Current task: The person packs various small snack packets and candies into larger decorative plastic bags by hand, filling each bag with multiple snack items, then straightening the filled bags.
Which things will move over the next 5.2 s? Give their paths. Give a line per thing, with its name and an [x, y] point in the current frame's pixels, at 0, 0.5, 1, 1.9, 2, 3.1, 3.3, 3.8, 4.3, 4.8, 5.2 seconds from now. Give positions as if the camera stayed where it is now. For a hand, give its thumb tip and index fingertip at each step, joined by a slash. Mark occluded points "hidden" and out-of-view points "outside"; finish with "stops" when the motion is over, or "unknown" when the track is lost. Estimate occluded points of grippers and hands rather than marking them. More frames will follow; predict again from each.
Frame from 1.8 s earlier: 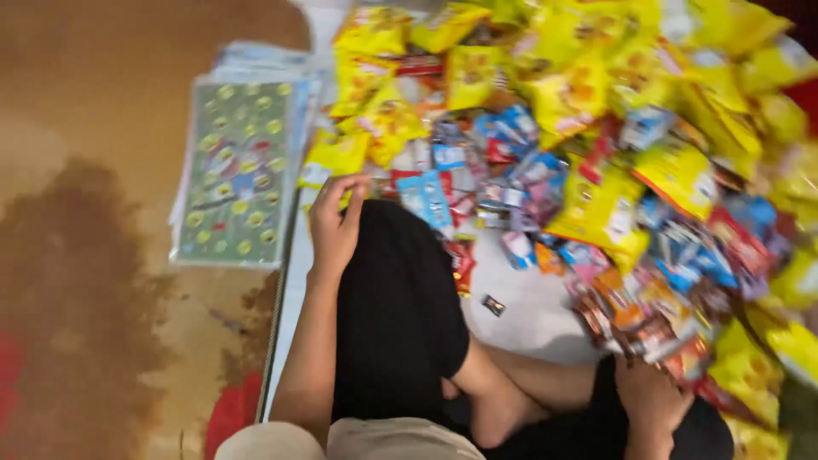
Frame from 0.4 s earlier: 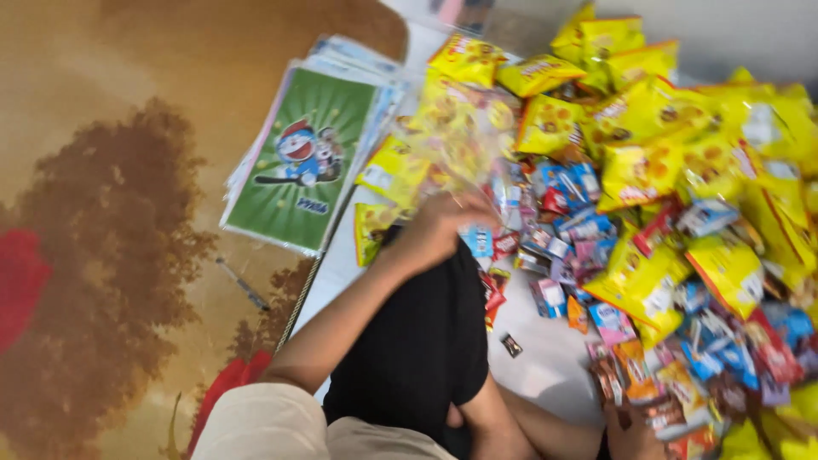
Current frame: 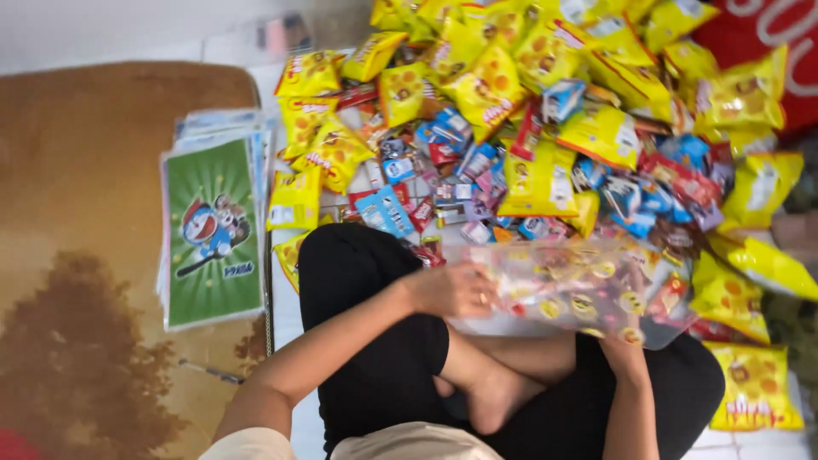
clear emoji-print plastic bag: [582, 289] [532, 245] [509, 239] [500, 245] [500, 245] [485, 236] [478, 235] [476, 233] [482, 233] [483, 236] [498, 239]
pink and blue milk carton: hidden hidden hidden hidden hidden hidden hidden [586, 264] [494, 287] [509, 298] [513, 298]
left hand: [491, 303]/[482, 307] [455, 237]/[477, 228] [469, 278]/[483, 238] [465, 286]/[461, 259] [465, 286]/[464, 256] [453, 285]/[469, 268] [455, 283]/[470, 267] [455, 276]/[470, 263] [455, 282]/[471, 261] stops
right hand: [590, 311]/[624, 267] [553, 309]/[553, 297] [531, 317]/[521, 311] [522, 313]/[533, 303] [520, 313]/[532, 303] [552, 244]/[562, 223] [551, 247]/[561, 231] [578, 273]/[610, 259] [499, 301]/[498, 275] [519, 316]/[522, 290] [535, 281]/[532, 271]

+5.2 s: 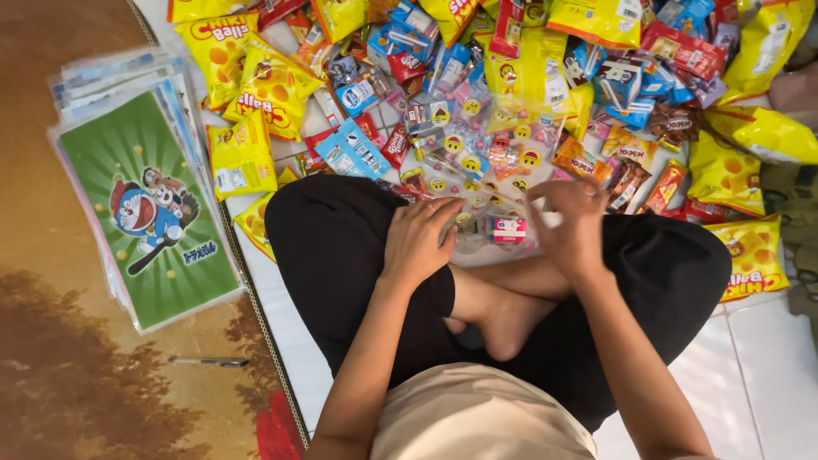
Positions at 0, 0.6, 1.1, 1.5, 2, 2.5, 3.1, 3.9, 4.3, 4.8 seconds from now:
brown snack packet: [574, 194] [580, 189] [490, 227] [485, 224] [485, 224] [485, 224] hidden hidden hidden hidden
orange-red wafer packet with gold end: [665, 188] [665, 188] [665, 188] [665, 188] [670, 176] [675, 153] [492, 213] [480, 228] [479, 233] [478, 239]
right hand: [533, 207]/[530, 197] [565, 203]/[589, 167] [492, 242]/[498, 204] [505, 246]/[500, 210] [626, 182]/[648, 174] [652, 168]/[685, 161] [489, 215]/[517, 205] [476, 235]/[482, 225] [475, 238]/[483, 240] [542, 209]/[554, 202]

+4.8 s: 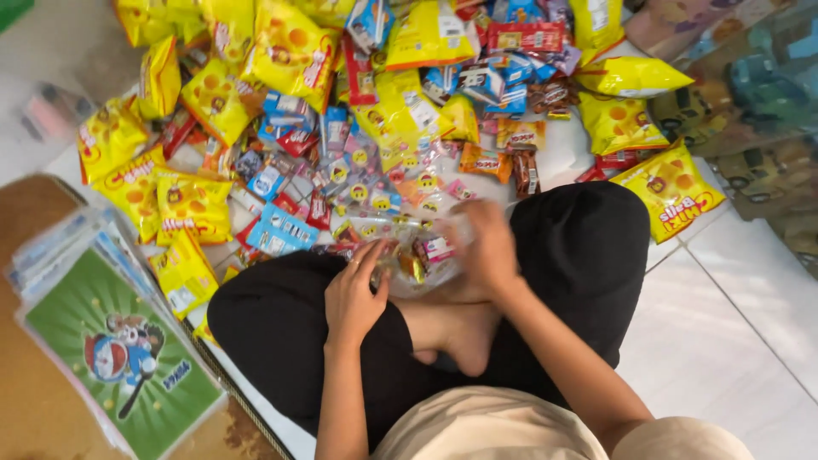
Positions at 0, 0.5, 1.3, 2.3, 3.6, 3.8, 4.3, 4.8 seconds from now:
clear emoji-print plastic bag: [394, 207] [405, 211] [391, 216] [392, 215] [375, 212] [376, 212] [383, 207] [385, 207]
red snack packet: [621, 162] [621, 162] [621, 162] [591, 168] [409, 269] [392, 269] stops
right hand: [447, 225]/[455, 215] [580, 155]/[611, 140] [588, 155]/[604, 142] [549, 163]/[554, 141] [412, 285]/[401, 256] [409, 270]/[398, 242] [460, 189]/[453, 180] [434, 176]/[432, 160]

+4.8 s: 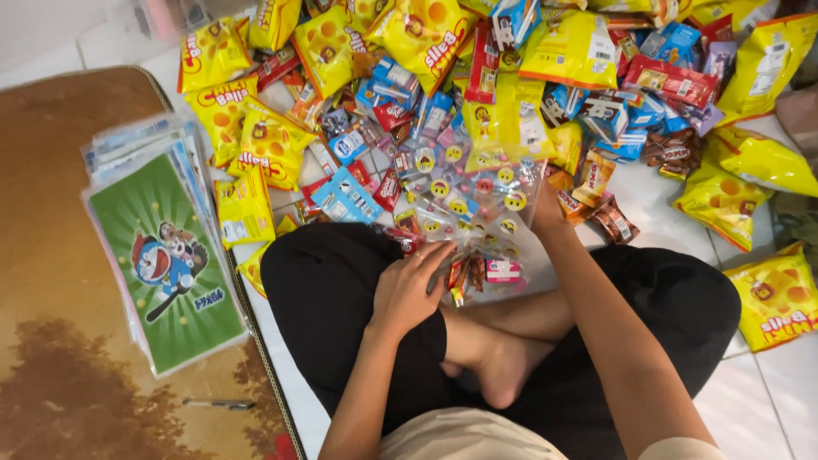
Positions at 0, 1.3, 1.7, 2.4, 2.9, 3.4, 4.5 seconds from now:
small red snack sachet: hidden [513, 274] [454, 285] [450, 287] [460, 277] stops
yellow Chiki Balls bag: [505, 118] [505, 118] [505, 118] [505, 118] [505, 118] [506, 122] [602, 200]
left hand: [440, 281]/[455, 244] [448, 280]/[444, 239] [439, 281]/[445, 240] [436, 278]/[443, 242] [440, 280]/[447, 243] [439, 272]/[447, 239] [431, 272]/[433, 256]
right hand: [519, 192]/[524, 174] [515, 258]/[507, 249] [458, 272]/[455, 258] [465, 276]/[456, 261] [556, 155]/[567, 142] [488, 114]/[542, 112] [527, 273]/[533, 267]

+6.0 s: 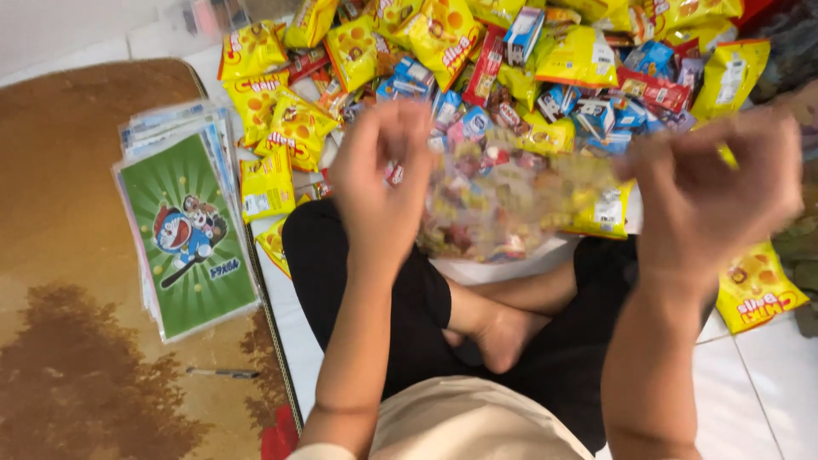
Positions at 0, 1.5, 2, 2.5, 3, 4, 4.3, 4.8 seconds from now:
clear emoji-print plastic bag: [492, 198] [487, 132] [474, 138] [462, 136] [476, 144] [433, 127] [439, 130] [447, 127]
pink and blue milk carton: hidden [516, 217] [504, 215] [497, 224] [510, 215] [506, 179] [497, 188] [501, 200]
orange-red wafer packet with gold end: hidden [461, 206] [449, 199] [451, 214] [463, 202] [444, 190] stops
left hand: [423, 128]/[424, 117] [470, 220]/[460, 205] [465, 210]/[450, 203] [467, 206]/[456, 204] [492, 233]/[480, 202] [487, 219]/[471, 193] [473, 219]/[456, 203] [466, 216]/[447, 205]
right hand: [658, 129]/[689, 149] [513, 232]/[524, 196] [507, 239]/[514, 202] [530, 221]/[520, 215] [562, 201]/[537, 191] [498, 214]/[512, 194] [489, 200]/[489, 202] [492, 220]/[505, 219]

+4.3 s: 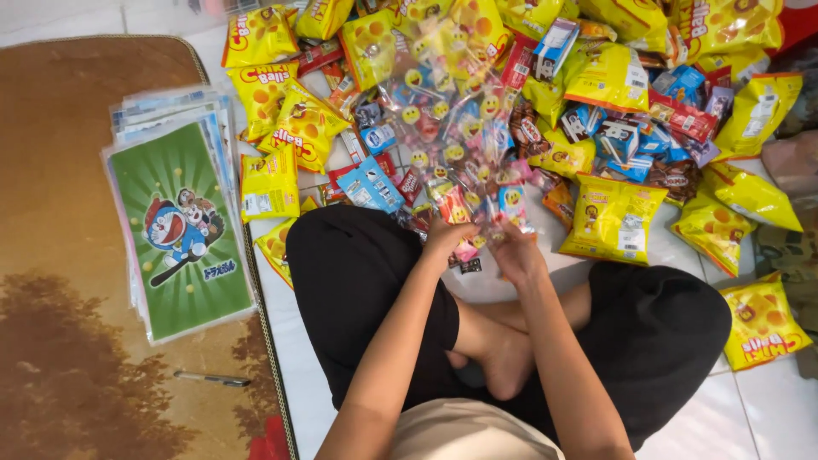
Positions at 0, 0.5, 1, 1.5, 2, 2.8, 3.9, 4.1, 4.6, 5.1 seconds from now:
clear emoji-print plastic bag: [454, 138] [461, 134] [480, 135] [503, 147] [498, 158] [437, 168] [542, 214] [552, 217] [568, 232] [619, 254]
pink and blue milk carton: [510, 204] [512, 216] [514, 218] [500, 240] [528, 226] [522, 219] [533, 249] [542, 255] [559, 269] [612, 288]
left hand: [481, 233]/[464, 214] [474, 230]/[454, 215] [482, 224]/[462, 203] [480, 233]/[450, 208] [483, 215]/[469, 191] [478, 219]/[462, 199] [500, 180]/[487, 158] [499, 184]/[497, 160] [581, 204]/[556, 202] [579, 196]/[550, 205]
right hand: [501, 217]/[500, 219] [501, 235]/[514, 236] [542, 231]/[546, 235] [523, 231]/[523, 223] [519, 242]/[541, 228] [527, 232]/[543, 199] [591, 221]/[623, 217] [591, 221]/[620, 212] [587, 224]/[614, 216] [639, 229]/[663, 169]

